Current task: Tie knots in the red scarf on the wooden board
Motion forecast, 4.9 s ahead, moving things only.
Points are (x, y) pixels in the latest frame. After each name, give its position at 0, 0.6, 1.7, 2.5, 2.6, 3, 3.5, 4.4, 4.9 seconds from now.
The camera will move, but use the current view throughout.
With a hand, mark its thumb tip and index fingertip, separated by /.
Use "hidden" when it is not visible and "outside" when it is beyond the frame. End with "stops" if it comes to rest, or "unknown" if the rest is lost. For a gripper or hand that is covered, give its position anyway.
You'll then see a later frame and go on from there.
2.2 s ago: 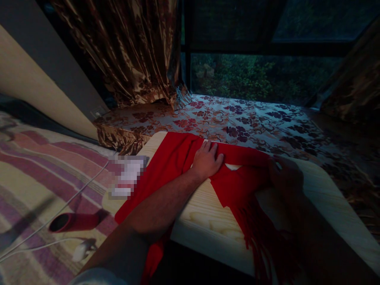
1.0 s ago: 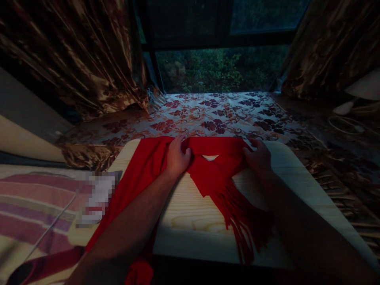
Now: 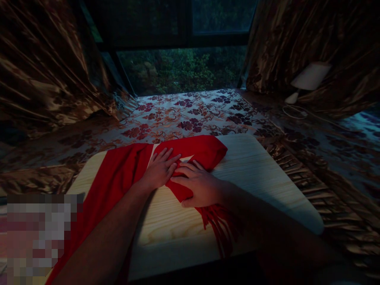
left hand: (175, 164)/(180, 156) (173, 164)/(180, 159) (174, 164)/(179, 155) (177, 163)/(171, 149) (177, 163)/(171, 149) (165, 153)/(157, 145) (161, 151)/(158, 156) (179, 174)/(182, 158) (177, 184)/(179, 167)
right hand: (183, 206)/(170, 180) (186, 199)/(167, 192) (183, 211)/(166, 186) (206, 151)/(208, 140) (206, 151)/(209, 139) (214, 142)/(216, 139) (211, 142)/(216, 142) (218, 151)/(221, 141) (214, 168)/(212, 150)

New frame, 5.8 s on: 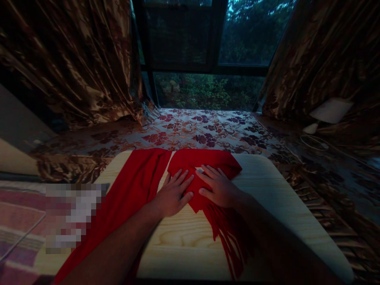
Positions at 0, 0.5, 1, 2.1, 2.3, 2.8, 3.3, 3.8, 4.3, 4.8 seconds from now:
red fringed scarf: (203, 182) (201, 184) (203, 181) (203, 186) (201, 187) (202, 187) (204, 186) (216, 187) stops
left hand: (191, 194)/(193, 176) (182, 183)/(188, 176) (184, 189)/(192, 183) (189, 188)/(194, 188) (189, 184)/(192, 185) (168, 167)/(167, 167) (189, 183)/(188, 183) (199, 201)/(203, 189) (206, 207)/(209, 191) (206, 194)/(201, 192)
right hand: (200, 190)/(196, 171) (207, 184)/(200, 177) (196, 209)/(188, 185) (199, 201)/(193, 189) (204, 197)/(201, 195) (210, 204)/(211, 208) (203, 190)/(204, 164) (230, 162)/(230, 160) (275, 157)/(280, 142) unknown

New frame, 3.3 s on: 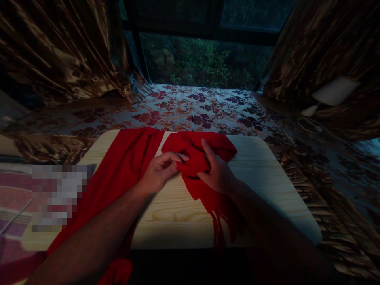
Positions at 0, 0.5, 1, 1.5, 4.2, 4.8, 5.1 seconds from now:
red fringed scarf: (198, 166) (211, 168) (213, 169) (212, 166) (202, 177) (208, 165) (209, 167)
left hand: (181, 164)/(180, 164) (192, 181)/(197, 169) (199, 187)/(203, 172) (200, 174)/(195, 172) unknown
right hand: (197, 170)/(199, 144) (227, 143)/(227, 141) (275, 138)/(283, 121) unknown

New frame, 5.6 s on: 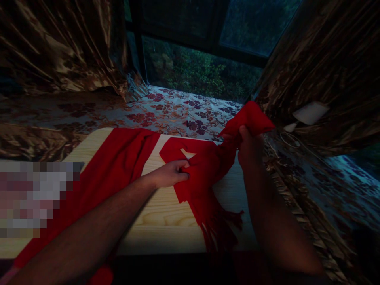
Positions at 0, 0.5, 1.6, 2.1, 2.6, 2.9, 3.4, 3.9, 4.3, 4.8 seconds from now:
red fringed scarf: (205, 170) (198, 177) (203, 171) (205, 169) (205, 143) (208, 146) (212, 164) (208, 178) stops
left hand: (191, 178)/(189, 175) (181, 179)/(166, 168) (195, 170)/(190, 150) (195, 173)/(191, 154) (192, 162)/(191, 156) (190, 158)/(193, 157) (198, 167)/(191, 158) (197, 172)/(197, 161) (195, 172)/(197, 154) (195, 171)/(197, 160)
right hand: (241, 125)/(242, 122) (207, 153)/(207, 150) (198, 148)/(196, 151) (212, 136)/(213, 135) (256, 4)/(212, 16) (239, 40)/(233, 29) (241, 99)/(240, 94) (202, 144)/(201, 144) (201, 149)/(201, 148) (205, 156)/(197, 159)

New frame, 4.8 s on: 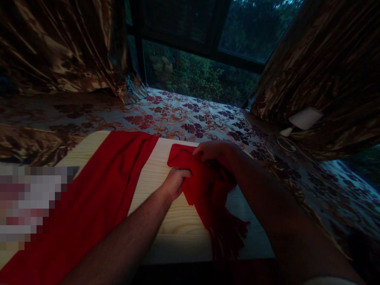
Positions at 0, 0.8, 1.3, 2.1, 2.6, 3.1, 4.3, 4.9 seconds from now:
red fringed scarf: (205, 184) (203, 189) (203, 191) (201, 195) (200, 192) (198, 187) stops
left hand: (193, 176)/(195, 165) (181, 196)/(186, 185) (178, 196)/(177, 196) (178, 243)/(180, 232) (187, 195)/(178, 172) (187, 186)/(186, 162) (185, 181)/(190, 154) (186, 176)/(190, 156)
right hand: (204, 161)/(195, 163) (172, 155)/(181, 157) (172, 158)/(184, 161) (172, 159)/(180, 161) (213, 177)/(216, 176) (195, 146)/(195, 154) (193, 161)/(195, 167) (203, 161)/(203, 162)

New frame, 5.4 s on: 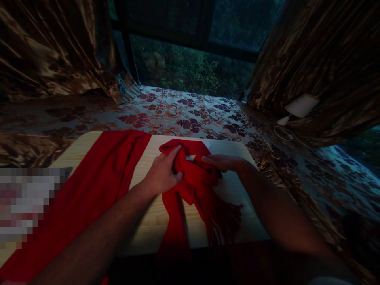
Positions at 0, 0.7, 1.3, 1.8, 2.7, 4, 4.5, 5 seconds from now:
left hand: (181, 172)/(179, 145) (187, 183)/(177, 176) (190, 175)/(190, 172) (188, 167)/(187, 163) (185, 178)/(181, 162) outside unknown
right hand: (200, 159)/(203, 168) (208, 174)/(204, 174) (197, 158)/(196, 162) unknown

